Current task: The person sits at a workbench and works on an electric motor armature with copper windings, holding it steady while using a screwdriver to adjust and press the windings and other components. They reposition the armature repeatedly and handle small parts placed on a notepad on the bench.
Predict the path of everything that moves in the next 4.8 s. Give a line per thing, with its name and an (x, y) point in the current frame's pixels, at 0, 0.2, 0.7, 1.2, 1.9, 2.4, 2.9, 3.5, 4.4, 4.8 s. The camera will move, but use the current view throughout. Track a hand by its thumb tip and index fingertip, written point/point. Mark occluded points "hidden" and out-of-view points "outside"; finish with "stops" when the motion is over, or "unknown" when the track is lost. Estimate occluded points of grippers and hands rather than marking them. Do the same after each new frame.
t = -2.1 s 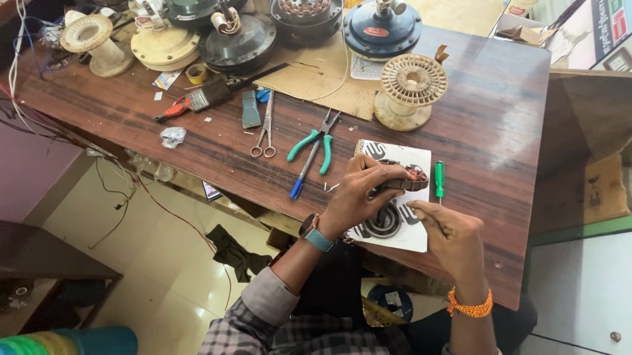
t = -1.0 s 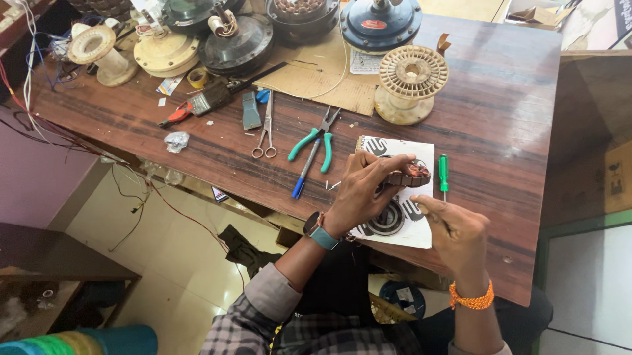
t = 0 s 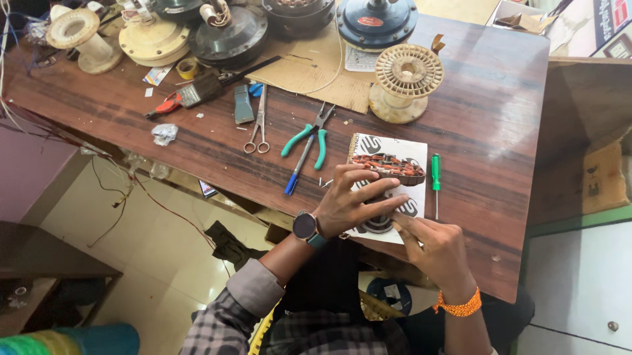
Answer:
motor armature with copper windings: (390, 170) (375, 174) (340, 197) (364, 192) (410, 191) (401, 192) (378, 188) (376, 186) (405, 182) (401, 182)
left hand: (385, 208)/(402, 206) (376, 213)/(380, 202) (342, 205)/(333, 207) (367, 206)/(357, 201) (407, 207)/(407, 195) (399, 220)/(397, 215) (388, 215)/(372, 198) (386, 197)/(379, 174) (404, 197)/(411, 180) (396, 213)/(409, 207)
right hand: (397, 229)/(395, 219) (378, 228)/(377, 220) (350, 189)/(352, 183) (377, 170)/(381, 165) (418, 216)/(417, 211) (415, 230)/(415, 224) (395, 190)/(398, 183) (385, 164)/(388, 159) (425, 208)/(425, 202) (403, 227)/(402, 224)

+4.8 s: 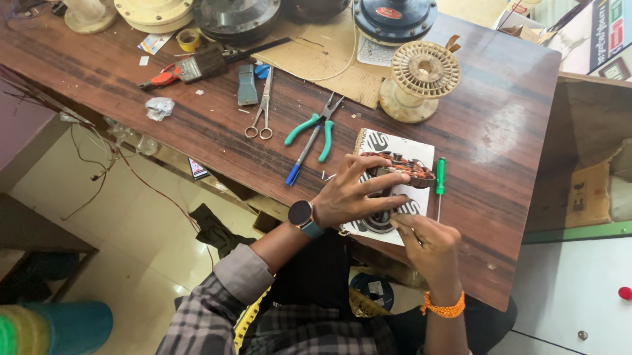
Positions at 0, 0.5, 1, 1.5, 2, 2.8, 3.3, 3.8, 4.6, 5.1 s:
motor armature with copper windings: (400, 171) (386, 176) (385, 169) (408, 164) (414, 170) (389, 175) (409, 170) (422, 175) (425, 182) (402, 181)
left hand: (390, 204)/(406, 199) (381, 192)/(367, 193) (385, 189)/(369, 185) (404, 186)/(390, 171) (406, 203)/(425, 200) (386, 193)/(376, 191) (403, 191)/(389, 178) (414, 194)/(400, 182) (422, 213)/(415, 205) (401, 198)/(383, 202)
right hand: (397, 220)/(396, 216) (407, 174)/(411, 165) (405, 147)/(409, 143) (445, 198)/(444, 187) (402, 225)/(402, 216) (403, 162)/(407, 153) (453, 179)/(455, 170) (438, 208)/(439, 201) (429, 235)/(429, 228) (413, 170)/(417, 163)

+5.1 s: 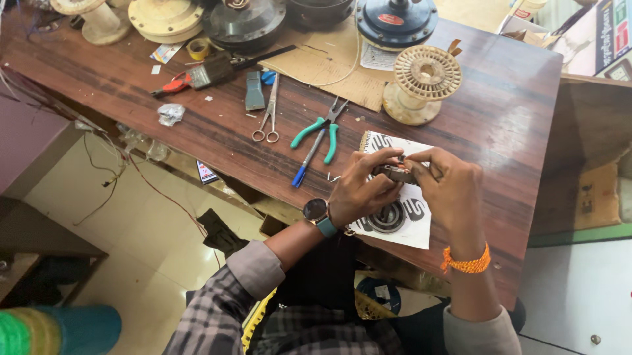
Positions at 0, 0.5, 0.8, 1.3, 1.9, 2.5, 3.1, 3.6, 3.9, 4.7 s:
motor armature with copper windings: (400, 172) (403, 167) (414, 169) (425, 175) (433, 173) (427, 174) (419, 173) (404, 165) (412, 166) (416, 173)
left hand: (400, 187)/(384, 190) (400, 186)/(388, 172) (407, 186)/(398, 167) (416, 188)/(428, 173) (425, 191)/(438, 171) (415, 204)/(427, 200) (413, 189)/(397, 188) (397, 184)/(387, 180) (397, 178)/(394, 175) (403, 201)/(421, 201)
right hand: (409, 161)/(414, 155) (442, 165)/(443, 159) (448, 196)/(444, 186) (438, 200)/(440, 196) (445, 201)/(446, 195) (417, 223)/(418, 216) (437, 175)/(441, 169) (417, 145)/(417, 139) (445, 173)/(444, 164) (401, 218)/(402, 209)

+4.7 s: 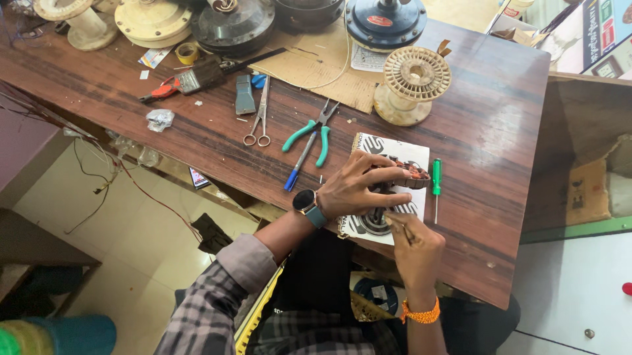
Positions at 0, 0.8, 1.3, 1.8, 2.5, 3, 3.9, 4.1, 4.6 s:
motor armature with copper windings: (402, 174) (383, 172) (389, 170) (399, 174) (401, 177) (386, 173) (403, 180) (404, 180) (402, 185)
left hand: (390, 202)/(407, 202) (382, 190)/(371, 184) (385, 185)/(376, 178) (388, 185)/(385, 179) (393, 194)/(376, 192) (383, 192)/(372, 187) (391, 191)/(387, 184) (394, 195)/(397, 190) (397, 206)/(385, 199)
right hand: (390, 218)/(390, 210) (395, 160)/(397, 153) (419, 162)/(422, 158) (408, 201)/(408, 196) (412, 194)/(415, 190) (396, 154)/(399, 147) (421, 200)/(426, 194) (408, 210)/(409, 204) (402, 223)/(403, 220)

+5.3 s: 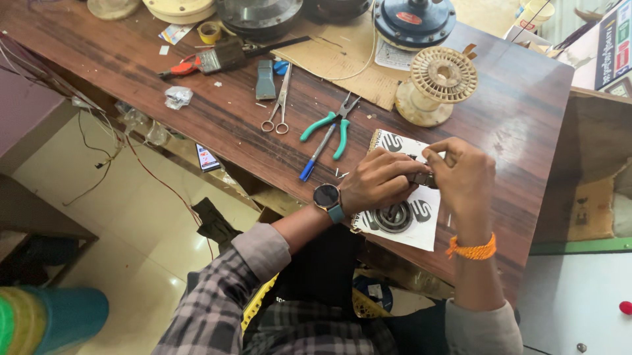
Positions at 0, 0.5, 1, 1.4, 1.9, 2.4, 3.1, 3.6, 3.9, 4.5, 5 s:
motor armature with copper windings: (415, 176) (424, 173) (433, 177) (428, 180) (423, 179) (420, 173) (429, 173) (430, 179) (428, 180) (411, 174) (411, 174)
left hand: (415, 187)/(404, 183) (412, 182)/(406, 178) (418, 185)/(415, 181) (418, 204)/(427, 201) (419, 193)/(410, 187) (416, 187)/(407, 180) (417, 185)/(421, 174) (418, 200)/(418, 197) (417, 198)/(408, 193) (417, 201)/(401, 177) (413, 189)/(411, 169)
right hand: (428, 153)/(430, 150) (457, 188)/(457, 179) (449, 201)/(449, 195) (421, 218)/(422, 211) (438, 181)/(443, 176) (435, 152)/(438, 147) (436, 198)/(434, 193) (432, 224)/(434, 217) (451, 195)/(457, 189) (423, 169)/(429, 166) (423, 158)/(424, 156)

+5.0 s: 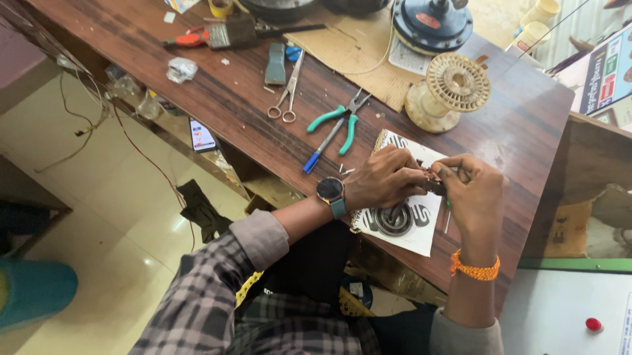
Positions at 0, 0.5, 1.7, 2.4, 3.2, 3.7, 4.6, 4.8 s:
motor armature with copper windings: (425, 180) (433, 176) (442, 187) (449, 190) (442, 179) (448, 181) (441, 185) (436, 181)
left hand: (424, 196)/(426, 176) (435, 197)/(442, 172) (439, 201)/(451, 184) (436, 207)/(434, 199) (437, 197)/(429, 186) (439, 195)/(439, 184) (433, 195)/(426, 195) (433, 192)/(423, 190)
right hand: (437, 166)/(438, 163) (468, 175)/(472, 173) (433, 216)/(433, 209) (466, 215)/(470, 207) (465, 170)/(470, 166) (455, 203)/(456, 197) (458, 191)/(464, 188) (452, 174)/(454, 167)

